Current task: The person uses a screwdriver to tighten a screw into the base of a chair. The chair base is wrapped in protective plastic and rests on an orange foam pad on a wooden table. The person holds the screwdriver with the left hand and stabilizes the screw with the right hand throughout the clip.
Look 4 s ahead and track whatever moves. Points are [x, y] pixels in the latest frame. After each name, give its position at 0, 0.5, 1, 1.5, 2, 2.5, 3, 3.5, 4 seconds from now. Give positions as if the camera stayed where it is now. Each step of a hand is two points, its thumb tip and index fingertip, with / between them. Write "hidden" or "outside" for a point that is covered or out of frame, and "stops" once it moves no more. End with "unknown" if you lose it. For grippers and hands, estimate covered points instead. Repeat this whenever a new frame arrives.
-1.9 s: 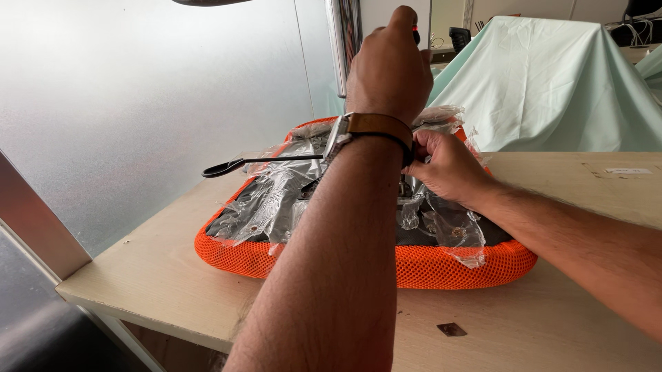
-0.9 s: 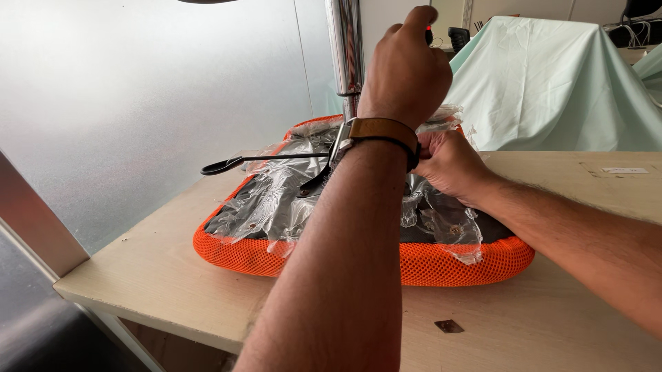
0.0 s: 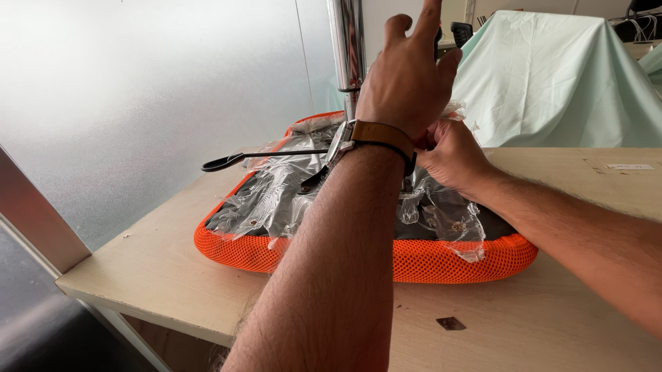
black and red screwdriver: [437, 43] [407, 113] hidden hidden hidden [379, 47] [416, 38] hidden hidden
left hand: [454, 51]/outside [423, 35]/[400, 24] [421, 43]/[412, 23] [419, 49]/[409, 40] [407, 49]/[388, 24] [393, 43]/[373, 19] [419, 53]/[401, 21] [423, 44]/[401, 32] [409, 59]/[388, 33]
right hand: [400, 155]/[408, 147] [399, 152]/[392, 151] [400, 151]/[397, 149] [395, 161]/[398, 148] [400, 158]/[403, 156] [398, 156]/[391, 154] [400, 162]/[405, 153] [395, 160]/[396, 155] [405, 158]/[400, 159]

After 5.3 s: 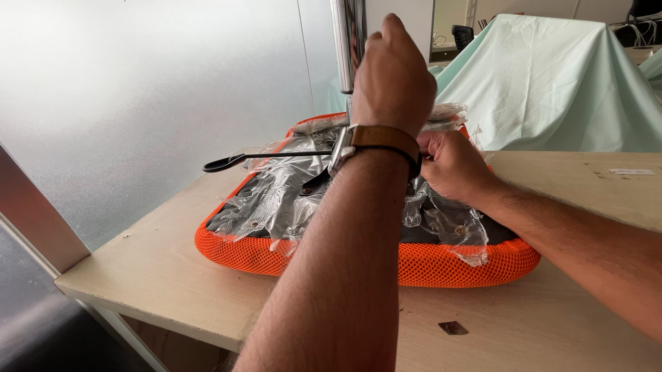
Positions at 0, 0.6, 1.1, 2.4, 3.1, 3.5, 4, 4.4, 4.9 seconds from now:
black and red screwdriver: hidden hidden hidden hidden [421, 48] [415, 48] [407, 49] [417, 49] [430, 49]
left hand: [405, 57]/[392, 24] [429, 58]/[429, 41] [404, 57]/[387, 25] [416, 72]/[405, 37] [434, 62]/[408, 51] [412, 69]/[396, 44] [411, 59]/[388, 45] [412, 75]/[408, 54] [437, 63]/[412, 49]
right hand: [403, 164]/[395, 157] [405, 163]/[407, 152] [395, 171]/[405, 164] [401, 169]/[403, 164] [423, 172]/[402, 161] [399, 170]/[407, 165] [405, 164]/[404, 161] [401, 172]/[404, 162] [405, 173]/[409, 167]

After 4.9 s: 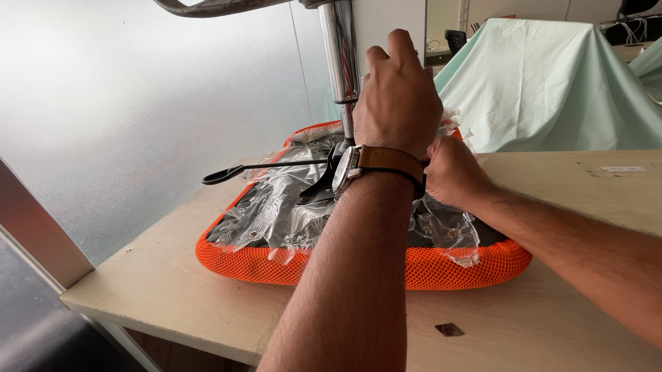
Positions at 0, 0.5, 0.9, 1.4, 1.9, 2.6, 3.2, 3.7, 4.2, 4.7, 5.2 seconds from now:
black and red screwdriver: [416, 54] [423, 63] [420, 60] [416, 55] [413, 55] hidden hidden [412, 137] [423, 55] [421, 62] [431, 59]
left hand: [424, 68]/[399, 54] [425, 74]/[402, 40] [445, 86]/[441, 33] [430, 74]/[410, 55] [428, 51]/[418, 30] [407, 65]/[392, 63] [437, 50]/[444, 21] [438, 49]/[441, 1] [429, 50]/[420, 3] [421, 52]/[420, 7] [442, 50]/[443, 22]
right hand: [398, 176]/[403, 170] [397, 173]/[399, 169] [402, 171]/[407, 150] [395, 172]/[405, 170] [403, 168]/[390, 169] [397, 168]/[395, 157] [398, 167]/[400, 162] [400, 160]/[397, 164] [396, 169]/[397, 169] [399, 166]/[400, 160] [391, 162]/[400, 145]

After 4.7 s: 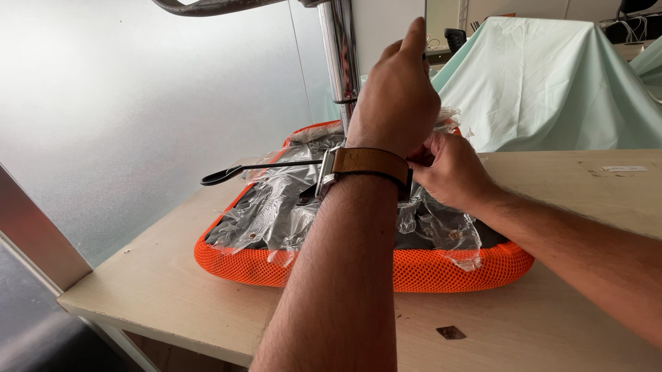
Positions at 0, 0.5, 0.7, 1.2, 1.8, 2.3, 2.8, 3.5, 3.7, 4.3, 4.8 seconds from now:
black and red screwdriver: [424, 60] [435, 57] [432, 53] [416, 62] [428, 61] [413, 59] [422, 58] [411, 53] [423, 47] stops
left hand: [425, 50]/[423, 5] [446, 48]/[447, 19] [443, 55]/[419, 53] [440, 56]/[410, 48] [445, 66]/[417, 53] [429, 59]/[389, 45] [434, 70]/[416, 51] [419, 48]/[404, 31] [438, 51]/[425, 52] [441, 52]/[421, 45] [443, 49]/[430, 33]
right hand: [401, 166]/[403, 159] [393, 162]/[403, 144] [396, 162]/[398, 159] [398, 161]/[403, 160] [394, 167]/[400, 157] [395, 162]/[406, 164] [404, 171]/[395, 159] [400, 166]/[403, 160] [403, 163]/[405, 164] [396, 165]/[404, 159] [399, 163]/[410, 160]

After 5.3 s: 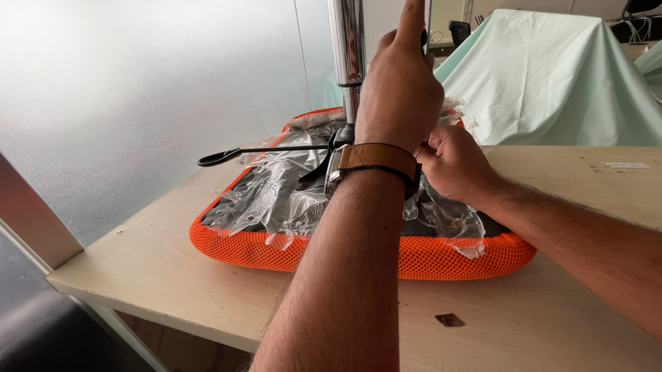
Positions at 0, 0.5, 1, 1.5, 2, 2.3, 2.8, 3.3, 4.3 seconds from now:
black and red screwdriver: [424, 41] [456, 38] [442, 39] [434, 43] [425, 47] [435, 57] [413, 66] [385, 72] [390, 70]
left hand: [426, 56]/outside [462, 27]/outside [452, 26]/outside [414, 65]/[396, 45] [442, 56]/[418, 40] [456, 62]/[428, 32] [426, 71]/[401, 55] [401, 71]/[371, 58] [406, 74]/[378, 57]
right hand: [404, 146]/[399, 149] [400, 152]/[408, 156] [403, 158]/[403, 159] [401, 178]/[394, 163] [405, 181]/[410, 171] [397, 187]/[412, 172] [392, 185]/[396, 174] [403, 186]/[407, 181] [397, 187]/[406, 180]

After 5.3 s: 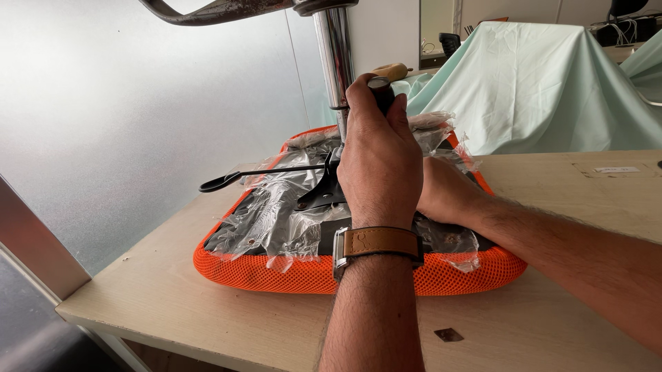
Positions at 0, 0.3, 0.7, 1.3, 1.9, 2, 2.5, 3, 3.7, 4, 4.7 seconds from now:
black and red screwdriver: [382, 95] [382, 95] [383, 94] [385, 57] [384, 57] [384, 57] [387, 60] [380, 62] [393, 57] [399, 54] hidden
left hand: [396, 98]/[369, 81] [397, 99]/[370, 79] [398, 100]/[370, 82] [402, 59]/[376, 41] [396, 60]/[373, 30] [395, 62]/[375, 31] [399, 63]/[379, 35] [403, 62]/[379, 48] [402, 61]/[387, 23] [416, 53]/[402, 32] [416, 49]/[403, 36]
right hand: [391, 197]/[402, 189] [387, 200]/[395, 188] [388, 209]/[394, 191] [393, 203]/[414, 192] [394, 194]/[397, 189] [396, 193]/[395, 187] [399, 193]/[397, 190] [398, 185]/[394, 177] [394, 184]/[395, 178] [396, 181]/[390, 177] [401, 181]/[395, 181]

